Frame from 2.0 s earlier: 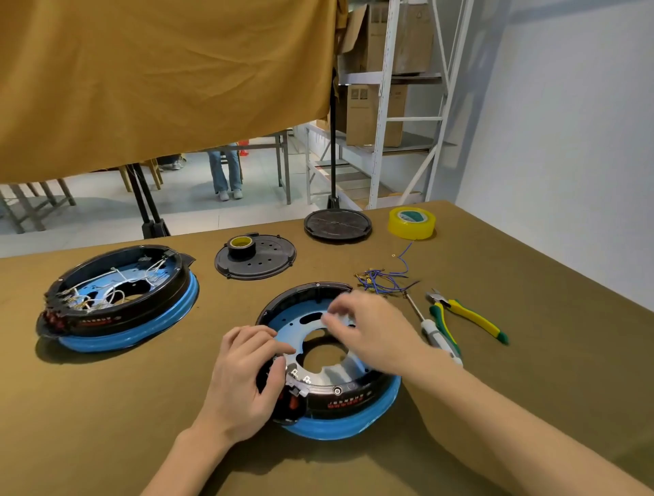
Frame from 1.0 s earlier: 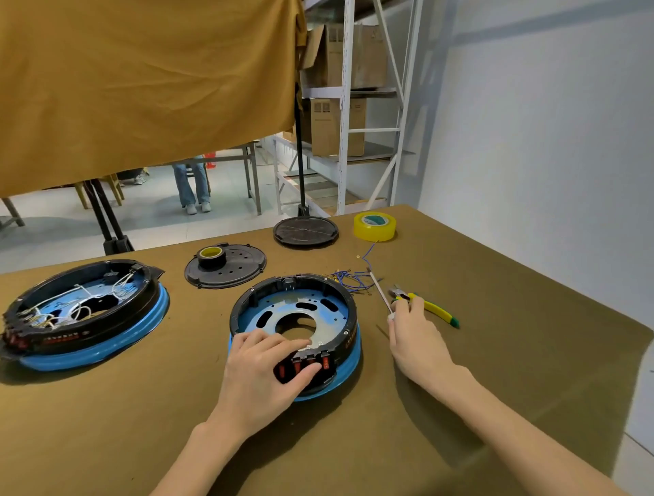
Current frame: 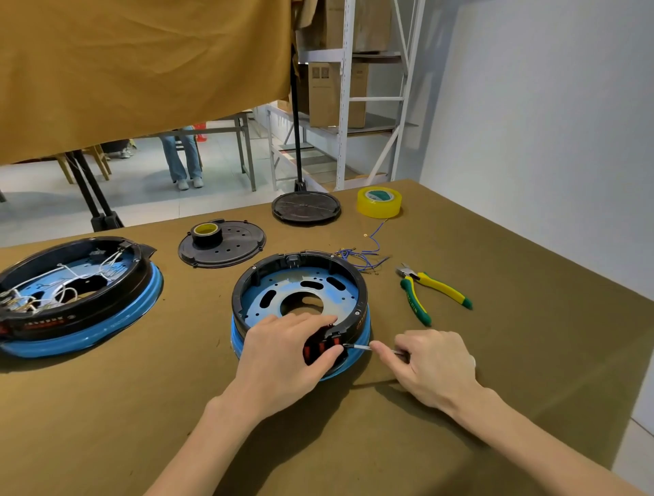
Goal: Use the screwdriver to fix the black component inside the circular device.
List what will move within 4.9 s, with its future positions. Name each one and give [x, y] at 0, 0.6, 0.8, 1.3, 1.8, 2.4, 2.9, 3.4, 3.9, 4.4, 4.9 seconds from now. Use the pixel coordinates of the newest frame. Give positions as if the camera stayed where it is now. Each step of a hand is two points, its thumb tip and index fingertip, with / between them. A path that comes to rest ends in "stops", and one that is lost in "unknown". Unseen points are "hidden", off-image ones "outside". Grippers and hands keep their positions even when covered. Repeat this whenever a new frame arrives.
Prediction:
gray-handled screwdriver: [399, 353] [396, 348] [407, 348] [419, 338] [427, 325] [415, 313] [418, 318] [417, 306] [410, 288] [409, 285] [392, 273]
right hand: [376, 339]/[410, 366] [375, 336]/[401, 362] [371, 331]/[399, 358] [374, 322]/[399, 350] [360, 303]/[399, 334] [360, 303]/[393, 330] [370, 301]/[398, 329] [359, 296]/[390, 317] [359, 289]/[395, 309] [357, 289]/[395, 309] [360, 290]/[380, 300]

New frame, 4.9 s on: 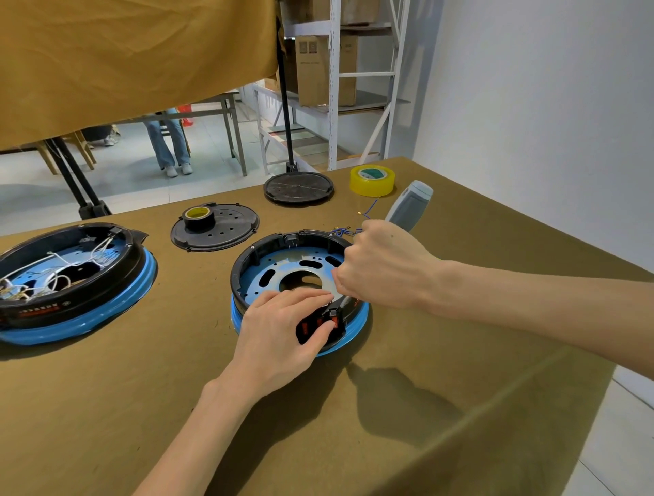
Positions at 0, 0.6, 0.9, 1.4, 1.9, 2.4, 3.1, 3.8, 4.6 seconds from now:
gray-handled screwdriver: [386, 245] [400, 250] [402, 253] [368, 245] [357, 237] [394, 253] [372, 241] [414, 275] [396, 276]
left hand: [331, 319]/[331, 295] [330, 319]/[330, 296] [332, 320]/[331, 295] [329, 317]/[330, 297] [330, 315]/[333, 299] [331, 316]/[335, 302] stops
right hand: [355, 265]/[375, 273] [361, 267]/[392, 276] [358, 270]/[385, 280] [349, 268]/[361, 281] [343, 255]/[359, 274] [352, 264]/[375, 277] [331, 264]/[369, 261] [366, 274]/[398, 288] [346, 274]/[381, 292]

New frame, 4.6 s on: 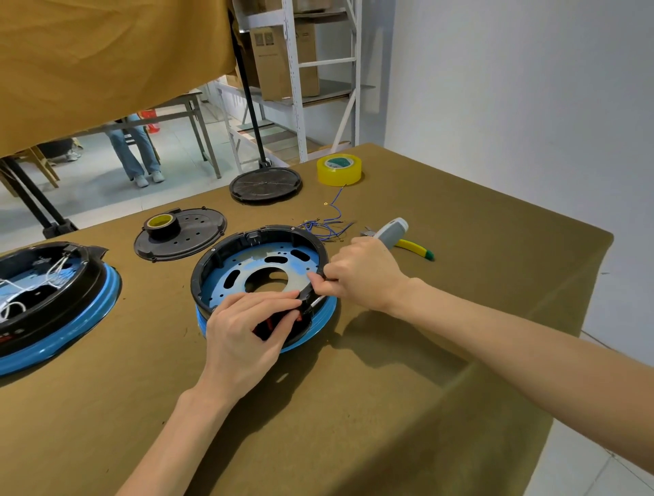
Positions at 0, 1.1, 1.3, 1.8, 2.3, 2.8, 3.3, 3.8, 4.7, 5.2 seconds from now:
gray-handled screwdriver: [360, 263] [378, 296] [369, 281] [366, 295] [341, 270] [362, 301] [336, 270] [342, 302] [347, 322] [347, 322]
left hand: [293, 316]/[297, 299] [289, 311]/[294, 299] [291, 311]/[294, 298] [285, 310]/[293, 299] [288, 314]/[292, 297] [299, 324]/[295, 301] [297, 320]/[292, 301] [293, 319]/[288, 293] [273, 318]/[282, 290] [276, 319]/[281, 291]
right hand: [310, 266]/[348, 281] [321, 280]/[344, 297] [317, 272]/[337, 287] [323, 275]/[340, 293] [311, 263]/[325, 275] [318, 278]/[336, 292] [305, 264]/[330, 280] [320, 284]/[337, 302] [280, 308]/[301, 304] [285, 302]/[299, 307]

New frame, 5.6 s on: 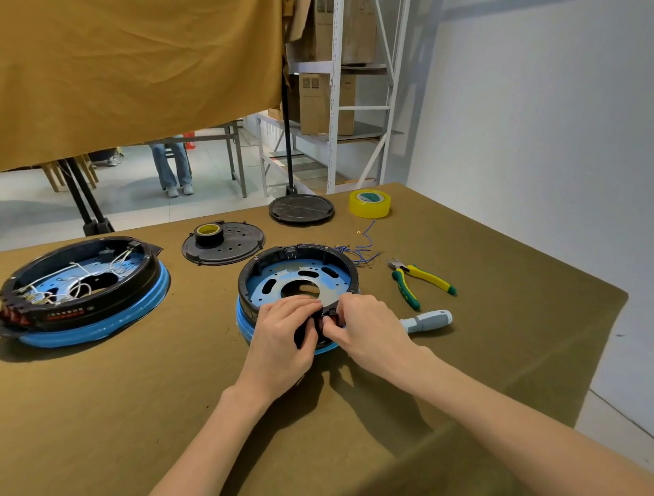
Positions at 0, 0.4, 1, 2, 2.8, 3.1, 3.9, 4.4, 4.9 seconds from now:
gray-handled screwdriver: [408, 325] [408, 325] [408, 325] [394, 315] [405, 306] [410, 293] [401, 288] [411, 279] [407, 294]
small black switch with red button: [329, 320] [357, 307] [377, 287] stops
left hand: [313, 327]/[321, 303] [314, 325]/[321, 302] [316, 320]/[322, 301] [315, 328]/[317, 300] [321, 322]/[320, 302] [319, 323]/[320, 303] [314, 318]/[323, 297] [321, 318]/[324, 298] [325, 315]/[320, 299]
right hand: [320, 314]/[338, 319] [349, 306]/[363, 317] [376, 297]/[382, 283] [354, 307]/[370, 333] [352, 302]/[368, 323] [346, 291]/[367, 310] [348, 290]/[352, 289] [353, 280]/[355, 284] [354, 292]/[351, 289]

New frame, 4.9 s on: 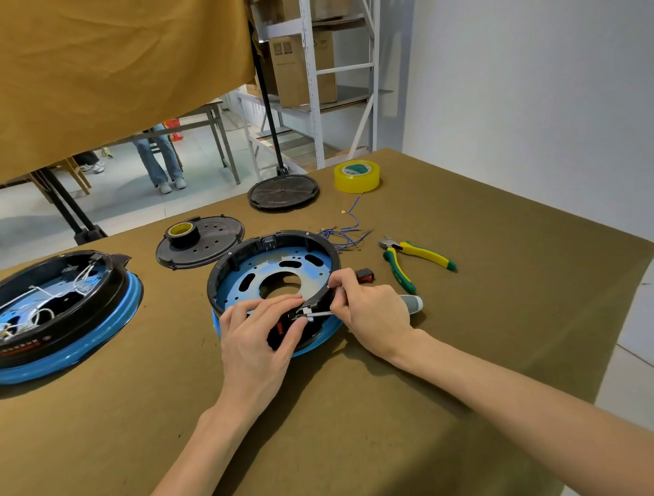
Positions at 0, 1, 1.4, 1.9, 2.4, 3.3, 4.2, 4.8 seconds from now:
black and blue circular device without wiring: [278, 291] [276, 291] [272, 289] [273, 289] [272, 289] [270, 291] [267, 292] [265, 295]
gray-handled screwdriver: [366, 309] [367, 286] [353, 277] [354, 271] [355, 273] [347, 269] [338, 280] [350, 307]
right hand: [335, 286]/[333, 282] [326, 281]/[327, 283] [317, 275]/[322, 278] [313, 267]/[328, 276] [303, 277]/[334, 281] [302, 272]/[335, 279] [305, 276]/[328, 279] [328, 293]/[333, 280]

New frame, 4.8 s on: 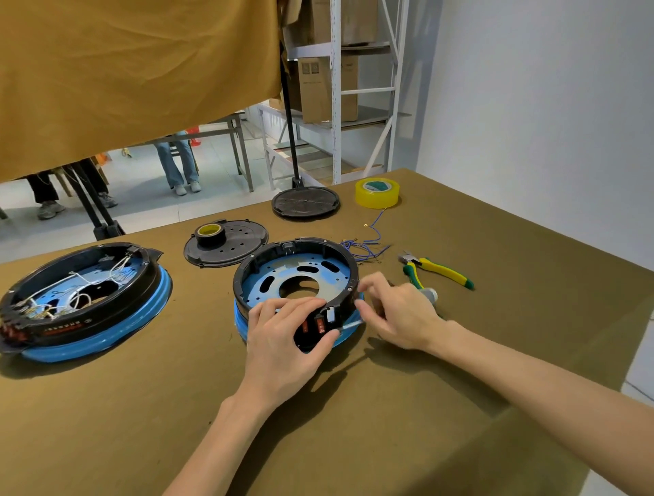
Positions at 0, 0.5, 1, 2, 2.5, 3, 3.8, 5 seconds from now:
gray-handled screwdriver: [388, 310] [406, 315] [406, 315] [406, 315] [406, 315] [406, 315] [406, 315] [378, 349]
small black switch with red button: [320, 324] [321, 326] [351, 316] [384, 283] [370, 271] [377, 265] [367, 267] [369, 271]
left hand: [334, 328]/[324, 298] [303, 322]/[319, 296] [310, 325]/[321, 299] [312, 325]/[323, 302] [298, 320]/[309, 297] [300, 319]/[310, 298] [299, 320]/[309, 300] [290, 324]/[294, 302]
right hand: [356, 298]/[361, 288] [323, 334]/[339, 331] [346, 315]/[356, 322] [381, 288]/[375, 274] [367, 274]/[361, 264] [378, 275]/[373, 254] [375, 270]/[370, 257] [343, 331]/[362, 340]

